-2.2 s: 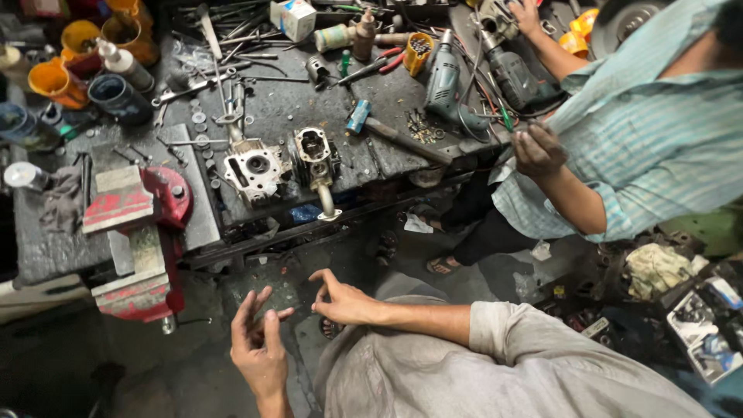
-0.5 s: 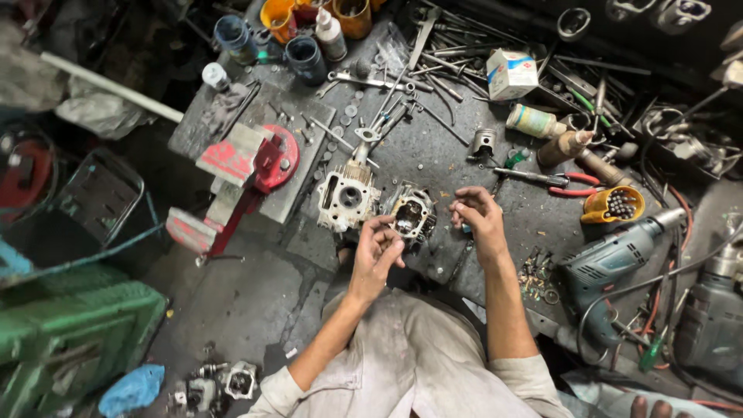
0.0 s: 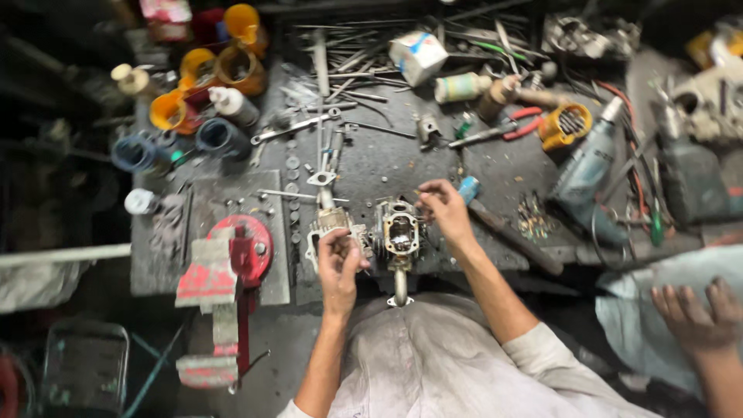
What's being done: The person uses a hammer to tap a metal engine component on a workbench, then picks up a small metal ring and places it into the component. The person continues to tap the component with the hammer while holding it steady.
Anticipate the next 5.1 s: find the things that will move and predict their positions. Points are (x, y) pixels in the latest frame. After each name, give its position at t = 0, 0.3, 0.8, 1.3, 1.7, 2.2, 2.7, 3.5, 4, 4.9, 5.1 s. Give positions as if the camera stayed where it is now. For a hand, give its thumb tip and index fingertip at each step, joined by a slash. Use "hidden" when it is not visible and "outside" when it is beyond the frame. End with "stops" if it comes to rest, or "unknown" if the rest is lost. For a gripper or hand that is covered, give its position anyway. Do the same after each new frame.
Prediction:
pale plastic bottle with green label: (462, 87) (462, 87) (462, 87) (462, 87) (462, 87) (462, 87) (462, 87) (462, 87) (474, 85) (251, 143) (250, 146)
small metal pin: hidden hidden hidden hidden hidden (557, 161) hidden hidden hidden hidden (591, 167)
left hand: (357, 251)/(347, 232) (357, 240)/(356, 233) (433, 223)/(420, 197) (427, 213)/(422, 200) (426, 206)/(416, 199) (429, 201)/(421, 199) (430, 200)/(422, 196) (435, 186)/(428, 181) (471, 99)/(487, 58) (283, 140)/(249, 128) (279, 139)/(246, 123)
right hand: (425, 195)/(423, 189) (426, 199)/(424, 194) (516, 203)/(518, 199) (541, 222)/(537, 218) (511, 220)/(508, 204) (571, 149)/(566, 142) (595, 139)/(600, 128) (522, 102)/(554, 54) (593, 121)/(627, 95) (601, 152)/(622, 133) (602, 160)/(624, 140)

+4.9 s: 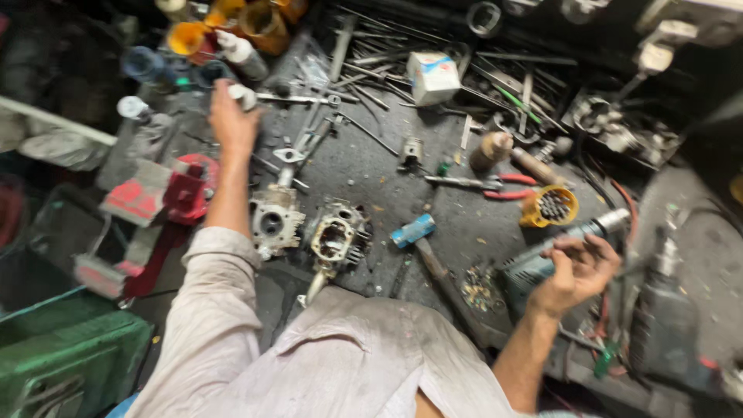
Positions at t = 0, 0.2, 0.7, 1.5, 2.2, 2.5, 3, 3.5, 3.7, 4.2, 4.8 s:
pale plastic bottle with green label: (239, 96) (236, 98) (239, 113) stops
small metal pin: hidden (545, 261) (530, 257) (450, 250) (387, 245) (350, 275) (348, 275) (351, 272) stops
left hand: (264, 104)/(232, 80) (259, 101)/(228, 74) (415, 101)/(409, 103) (391, 137)/(393, 132) (374, 309)/(373, 300) (338, 303)/(338, 291) (338, 277)/(322, 241) (348, 270)/(337, 220) stops
right hand: (561, 250)/(590, 240) (559, 259)/(589, 249) (541, 254)/(553, 246) (501, 260)/(507, 245) (406, 244)/(406, 230) (355, 276)/(358, 264) (347, 279)/(355, 274) (350, 277)/(359, 273) (352, 280)/(361, 276) stops

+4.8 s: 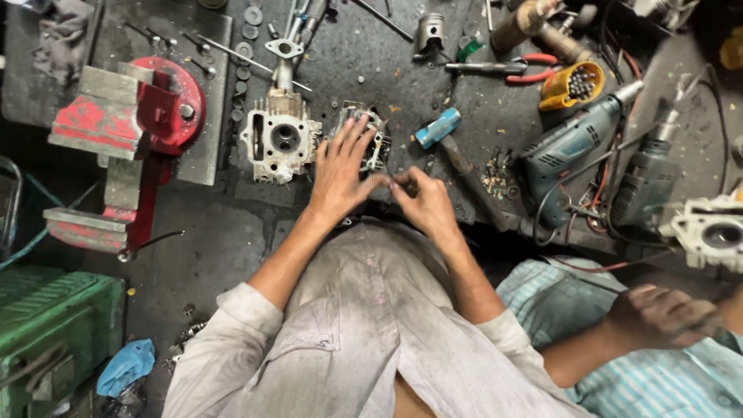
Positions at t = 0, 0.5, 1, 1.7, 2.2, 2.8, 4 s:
small metal pin: (391, 179) (387, 185) (389, 183) (398, 174) (408, 158) (402, 140) (373, 163)
left hand: (391, 179)/(373, 126) (385, 183)/(367, 125) (384, 183)/(370, 129) (392, 172)/(372, 115) (405, 154)/(372, 99) (399, 141)/(373, 103) (370, 161)/(324, 128)
right hand: (392, 184)/(399, 181) (386, 188)/(394, 185) (387, 187)/(394, 184) (395, 179)/(405, 174) (408, 160)/(414, 152) (403, 148)/(413, 143) (378, 167)/(385, 154)

